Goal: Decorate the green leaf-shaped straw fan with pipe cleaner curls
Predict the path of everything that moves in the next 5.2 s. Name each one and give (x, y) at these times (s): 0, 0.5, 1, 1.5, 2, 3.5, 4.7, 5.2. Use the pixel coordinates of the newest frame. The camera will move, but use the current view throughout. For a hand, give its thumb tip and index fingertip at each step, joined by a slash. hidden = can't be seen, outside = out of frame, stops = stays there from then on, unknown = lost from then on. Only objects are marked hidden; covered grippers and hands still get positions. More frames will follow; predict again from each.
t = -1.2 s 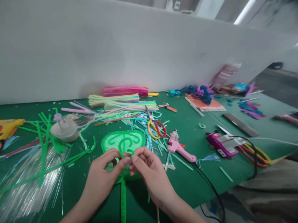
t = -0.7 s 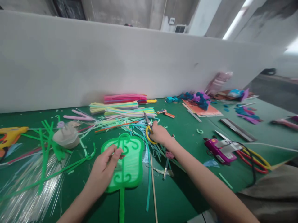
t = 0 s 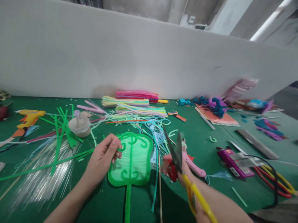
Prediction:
scissors with red and yellow handles: (183, 173) (161, 187) (162, 189) (161, 189) (165, 195) (164, 132) stops
green pipe cleaner curl: (122, 145) (128, 157) (130, 161) (130, 163) (134, 165) (125, 144) (133, 152) (132, 151)
left hand: (118, 139)/(119, 150) (125, 147)/(124, 161) (127, 151)/(126, 166) (129, 152)/(127, 165) (132, 155)/(130, 170) (130, 148)/(128, 151) (130, 152)/(128, 159) (128, 149)/(126, 157)
right hand: (179, 220)/(167, 159) (157, 192)/(152, 186) (156, 194)/(154, 191) (155, 193)/(156, 193) (153, 198)/(168, 201) (132, 147)/(131, 147) (143, 145)/(143, 153) (142, 142)/(144, 154)

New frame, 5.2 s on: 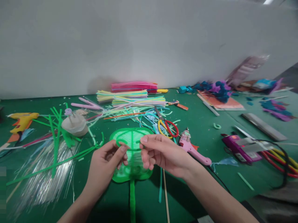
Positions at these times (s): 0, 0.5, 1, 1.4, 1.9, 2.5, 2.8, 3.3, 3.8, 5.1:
left hand: (126, 146)/(125, 154) (127, 146)/(123, 155) (126, 142)/(124, 149) (128, 144)/(131, 142) (131, 145)/(130, 154) (133, 147)/(132, 156) (131, 146)/(131, 150) (132, 150)/(133, 156) (133, 151)/(135, 152) (130, 144)/(133, 147)
right hand: (141, 138)/(143, 150) (140, 146)/(143, 153) (145, 134)/(141, 134) (137, 142)/(135, 138) (135, 147)/(132, 147) (136, 147)/(130, 146) (139, 145)/(137, 144) (141, 148)/(136, 148) (139, 148)/(135, 148) (143, 145)/(139, 145)

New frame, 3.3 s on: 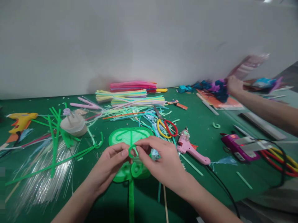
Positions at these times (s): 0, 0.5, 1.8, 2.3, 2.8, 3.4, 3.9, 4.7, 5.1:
green pipe cleaner curl: (133, 152) (132, 151) (133, 147) (133, 168) stops
left hand: (130, 150)/(132, 156) (131, 151)/(133, 152) (129, 144)/(132, 147) (130, 169)/(127, 165) (126, 173)/(126, 163) (126, 171)/(129, 160) stops
right hand: (139, 148)/(134, 147) (138, 148)/(133, 148) (141, 145)/(138, 145) (144, 169)/(146, 177) (141, 170)/(144, 176) (142, 169)/(139, 163) (144, 165)/(142, 164) (140, 171)/(138, 165) (139, 170)/(139, 165)

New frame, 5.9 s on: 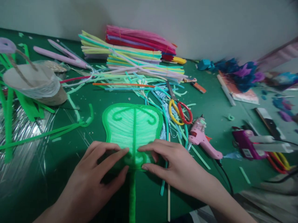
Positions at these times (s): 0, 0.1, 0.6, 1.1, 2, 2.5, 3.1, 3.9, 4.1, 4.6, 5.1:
green pipe cleaner curl: (135, 158) (135, 158) (134, 160) (135, 159) (135, 159) (131, 158) (127, 160) (130, 159) (131, 159) stops
left hand: (124, 164)/(129, 151) (123, 164)/(129, 149) (123, 164)/(128, 153) (124, 164)/(127, 152) (124, 162)/(129, 150) (124, 164)/(128, 151) (116, 159)/(128, 151) (122, 160)/(128, 156) stops
right hand: (144, 165)/(139, 151) (144, 166)/(138, 152) (144, 165)/(140, 156) (145, 165)/(140, 155) (147, 161)/(141, 155) (137, 165)/(131, 154) (135, 169)/(130, 172) (138, 179)/(129, 172) (138, 179)/(130, 172) (138, 179)/(130, 171) (141, 169)/(139, 155)

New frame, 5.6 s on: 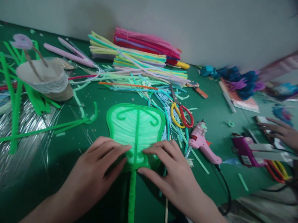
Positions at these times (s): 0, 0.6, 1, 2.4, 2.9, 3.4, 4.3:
green pipe cleaner curl: (135, 157) (135, 158) (137, 156) (206, 166) (182, 162) (163, 147) (162, 146)
left hand: (125, 159)/(132, 147) (124, 157)/(132, 148) (125, 166)/(126, 145) (195, 187)/(163, 210) (169, 163)/(179, 166) (151, 146)/(153, 150) (151, 146)/(148, 151)
right hand: (142, 167)/(144, 154) (146, 158)/(145, 159) (159, 154)/(158, 151) unknown

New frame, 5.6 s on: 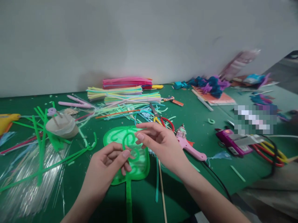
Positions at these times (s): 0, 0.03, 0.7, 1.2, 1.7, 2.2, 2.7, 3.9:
scissors with red and yellow handles: (160, 120) (160, 120) (160, 120) (160, 120) (156, 121) (166, 119) (179, 140) (153, 201)
green pipe cleaner curl: (130, 139) (127, 142) (124, 155) (127, 148) (118, 149) (116, 141) (107, 136) (113, 149)
left hand: (129, 150)/(127, 154) (128, 149)/(126, 154) (120, 146)/(118, 151) (132, 151)/(130, 152) (119, 142)/(119, 147) (116, 144)/(109, 148) (109, 140)/(103, 147) (110, 144)/(114, 151)
right hand: (138, 135)/(136, 129) (137, 135)/(136, 130) (136, 151)/(131, 151) (137, 141)/(134, 140) (159, 124)/(162, 119) (159, 124)/(164, 113) (179, 133)/(169, 141) (141, 202)/(142, 209)

